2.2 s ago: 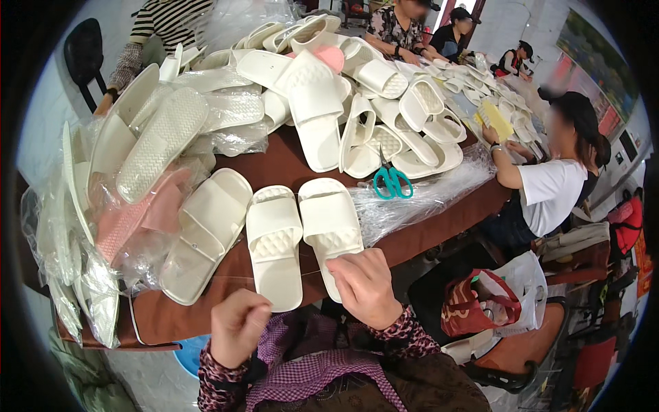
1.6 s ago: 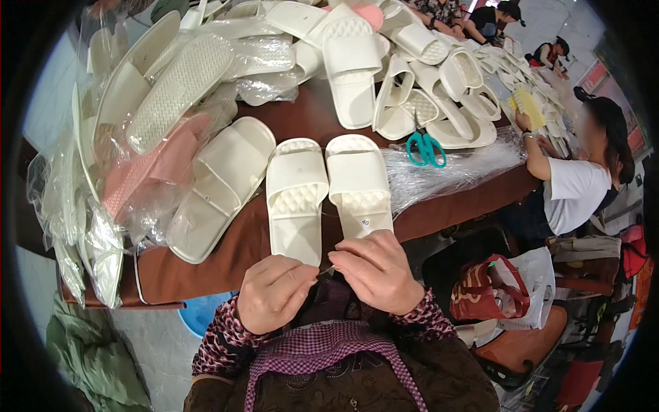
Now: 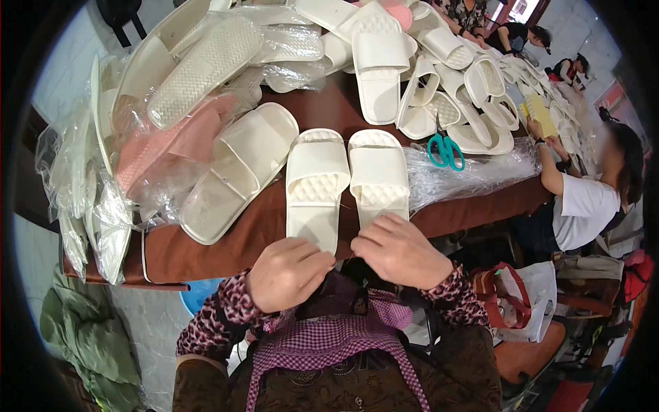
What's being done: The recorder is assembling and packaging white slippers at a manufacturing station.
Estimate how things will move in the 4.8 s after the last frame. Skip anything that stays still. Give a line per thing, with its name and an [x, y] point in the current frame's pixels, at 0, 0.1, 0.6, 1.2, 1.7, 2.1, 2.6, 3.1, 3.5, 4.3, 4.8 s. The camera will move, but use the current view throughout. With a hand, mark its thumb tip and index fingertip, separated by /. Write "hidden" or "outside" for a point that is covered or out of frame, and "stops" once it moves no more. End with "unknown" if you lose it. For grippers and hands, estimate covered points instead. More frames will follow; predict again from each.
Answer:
thin plastic tag fastener: [345, 260] [351, 247] [348, 208] [348, 204] [345, 203] [301, 135] [334, 118] [339, 130] [335, 133] [334, 136] [335, 138]
left hand: [323, 270]/[327, 260] [331, 255]/[334, 247] [335, 210]/[334, 205] [331, 202]/[331, 200] [335, 203]/[335, 199] [335, 204]/[336, 200] [325, 172]/[332, 152] [330, 134]/[334, 135] [324, 134]/[328, 134] stops
right hand: [370, 258]/[365, 250] [377, 241]/[371, 232] [414, 157]/[410, 145] [398, 138]/[395, 133] [317, 120]/[312, 115] [310, 129]/[307, 127] [350, 107]/[348, 103] [350, 127]/[349, 120] [347, 143]/[346, 136] stops

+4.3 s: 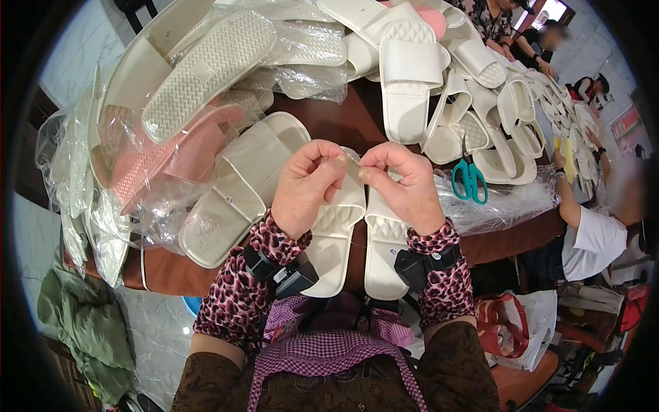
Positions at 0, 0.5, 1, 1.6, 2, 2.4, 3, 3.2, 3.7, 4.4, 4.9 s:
thin plastic tag fastener: [353, 161] [353, 162] [355, 163] [354, 167] [399, 159] hidden hidden hidden hidden hidden hidden
white slipper: [333, 225] [333, 225] [333, 225] [333, 225] [320, 251] [457, 84] [384, 101] [399, 89] stops
white slipper: [387, 231] [387, 231] [387, 231] [387, 231] [405, 244] [518, 91] [464, 52] [470, 55] stops
clear plastic bag: [208, 81] [208, 81] [208, 81] [208, 81] [208, 81] [208, 81] [208, 81] [208, 81] [208, 81] [218, 74] [199, 55]
white slipper: [209, 75] [209, 75] [209, 75] [209, 75] [209, 75] [209, 75] [209, 75] [209, 75] [209, 75] [211, 74] [184, 59]
left hand: [340, 160]/[343, 159] [341, 161]/[344, 160] [342, 165]/[347, 164] [345, 170]/[347, 171] [288, 202]/[298, 175] unknown
right hand: [364, 172]/[366, 164] [366, 173]/[365, 165] [365, 173]/[365, 166] [363, 170]/[363, 166] [428, 149]/[430, 144] [558, 15]/[555, 11] [416, 72]/[408, 48] [361, 102]/[352, 80] [263, 125]/[257, 94] [269, 56]/[270, 63] [267, 3]/[262, 10]

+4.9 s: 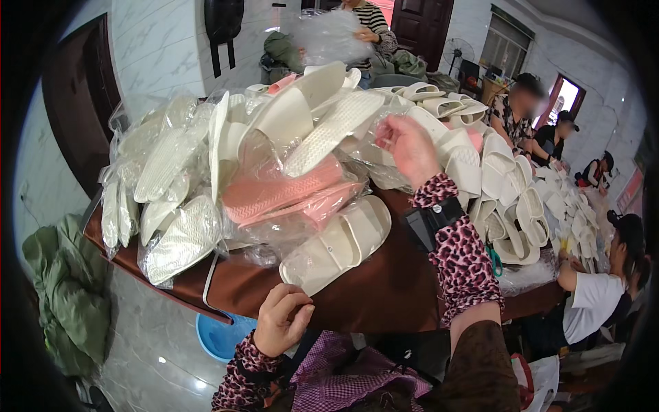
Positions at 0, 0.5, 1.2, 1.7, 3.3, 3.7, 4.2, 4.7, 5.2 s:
clear plastic bag: [338, 134] [425, 161] [478, 229] [409, 236] [518, 135] [449, 139] [427, 135] [483, 137] [346, 287]
white slipper: [333, 133] [387, 182] [455, 260] [381, 256] [393, 265] stops
white slipper: hidden [443, 164] [516, 221] [437, 258] [436, 226] stops
left hand: [310, 309]/[307, 302] [290, 283]/[288, 270] [402, 315]/[384, 255] [380, 281]/[378, 264] [377, 281]/[369, 255] [374, 279]/[369, 241] [362, 292]/[336, 236] [333, 301]/[322, 264] [385, 352]/[363, 287]
right hand: [392, 118]/[388, 121] [518, 109]/[510, 104] [544, 135]/[535, 125] [450, 163]/[445, 158] [587, 134]/[587, 133] [550, 139]/[549, 140] [514, 147]/[512, 144] [544, 186]/[541, 181] [463, 240]/[466, 235]

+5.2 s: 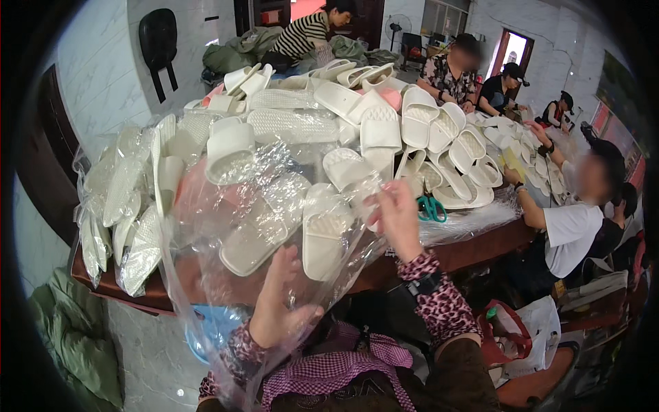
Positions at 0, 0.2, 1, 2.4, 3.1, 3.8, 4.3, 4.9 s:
clear plastic bag: [270, 252] [249, 263] [238, 243] [247, 275] [233, 175] [154, 110] [142, 105] [141, 111]
clear plastic bag: [293, 130] [293, 130] [293, 130] [293, 130] [307, 77] [327, 154] [326, 164] [333, 170]
white slipper: [292, 126] [292, 126] [292, 126] [292, 126] [300, 73] [310, 141] [321, 153] [329, 159]
white slipper: hidden hidden hidden hidden [325, 125] [338, 184] [342, 196] [349, 203]
left hand: [320, 312]/[283, 249] [324, 332]/[281, 256] [276, 294]/[295, 288] [304, 293]/[300, 253] [231, 193]/[265, 196] [100, 123]/[137, 119] [86, 113]/[118, 117] [98, 102]/[124, 109]
right hand: [384, 190]/[388, 186] [345, 201]/[348, 195] [334, 207]/[332, 199] [307, 161]/[300, 147] [324, 58]/[325, 60] [378, 127]/[379, 123] [354, 144]/[369, 130] [363, 145]/[369, 141]

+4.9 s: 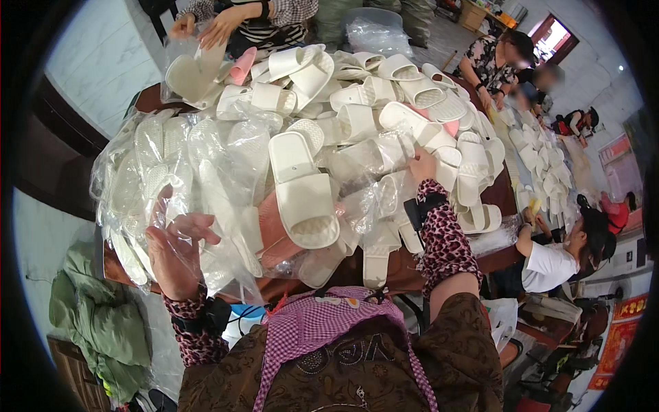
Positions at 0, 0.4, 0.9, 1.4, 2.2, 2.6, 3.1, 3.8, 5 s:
clear plastic bag: [211, 206] [212, 190] [211, 141] [220, 97] [264, 141] [312, 106] [428, 132] [446, 247] [116, 273]
clear plastic bag: [376, 175] [397, 161] [433, 72] [476, 78] [310, 64] [328, 43] [471, 90] [459, 243] [110, 266]
white slipper: [371, 157] [385, 147] [384, 134] [336, 127] [336, 127] [336, 127] hidden hidden hidden
white slipper: [381, 197] [406, 182] [418, 151] [401, 162] [401, 162] [401, 162] hidden hidden hidden
white slipper: [303, 191] [303, 191] [303, 191] [303, 191] [303, 191] [303, 191] [303, 191] [303, 191] [433, 77]
left hand: [145, 224]/[171, 190] [142, 196]/[172, 162] [139, 148]/[181, 117] [171, 69]/[211, 52] [216, 181]/[241, 91] [290, 150]/[271, 116] [302, 140]/[299, 129] [442, 268]/[421, 212] [101, 333]/[100, 322]
right hand: [408, 159]/[414, 153] [429, 126]/[429, 124] [473, 56]/[468, 52] [582, 67]/[575, 46] [348, 28]/[326, 21] outside [526, 85]/[525, 71] [484, 195]/[486, 189] [442, 74]/[442, 62]

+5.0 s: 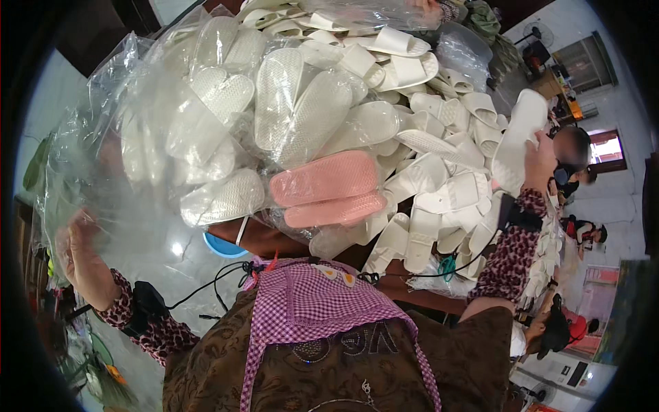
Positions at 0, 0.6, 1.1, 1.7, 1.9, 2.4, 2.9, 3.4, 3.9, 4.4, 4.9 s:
clear plastic bag: [118, 165] [174, 117] [208, 112] [364, 77] [349, 97] [148, 101] [116, 125] [143, 103] [151, 102] [269, 22] [335, 58]
clear plastic bag: [115, 154] [176, 105] [212, 98] [367, 64] [351, 84] [147, 90] [115, 113] [143, 91] [151, 90] [268, 9] [335, 47]
white slipper: [519, 141] [457, 146] [457, 146] [457, 146] [457, 146] [457, 146] [457, 146] [457, 146] hidden hidden hidden
clear plastic bag: [327, 192] [342, 191] [502, 152] [488, 174] [408, 166] [172, 123] [131, 143] [160, 125] [168, 121] [274, 29] [365, 23]
pink slipper: [324, 178] [333, 178] [393, 170] [406, 195] stops
pink slipper: [335, 211] [359, 215] [469, 186] hidden hidden hidden [417, 154] [417, 154] [417, 154] [417, 154] hidden
clear plastic bag: [355, 129] [355, 129] [355, 129] [355, 129] [355, 129] [355, 129] [355, 129] [353, 126] [393, 90] [524, 86] [412, 75]
white slipper: [360, 126] [360, 126] [360, 126] [360, 126] [360, 126] [360, 126] [360, 126] [353, 130] [382, 61] [424, 84] hidden
white slipper: hidden hidden hidden hidden hidden hidden [356, 155] [353, 159] [415, 109] [385, 124] hidden
left hand: [73, 232]/[76, 218] [118, 194]/[126, 184] [173, 160]/[186, 149] [363, 172]/[368, 138] [363, 206]/[328, 121] [71, 176]/[68, 132] [71, 206]/[66, 173] [102, 222]/[95, 181] [119, 193]/[113, 146] [253, 133]/[254, 80] [368, 176]/[429, 147]
right hand: [523, 140]/[528, 131] [385, 164]/[385, 164] [525, 119]/[524, 115] [495, 106]/[484, 82] [429, 45]/[401, 30] [386, 104]/[380, 96] [396, 151]/[394, 146] [370, 92]/[377, 91] [431, 64]/[430, 62] [600, 84]/[596, 79] [485, 63]/[461, 49]

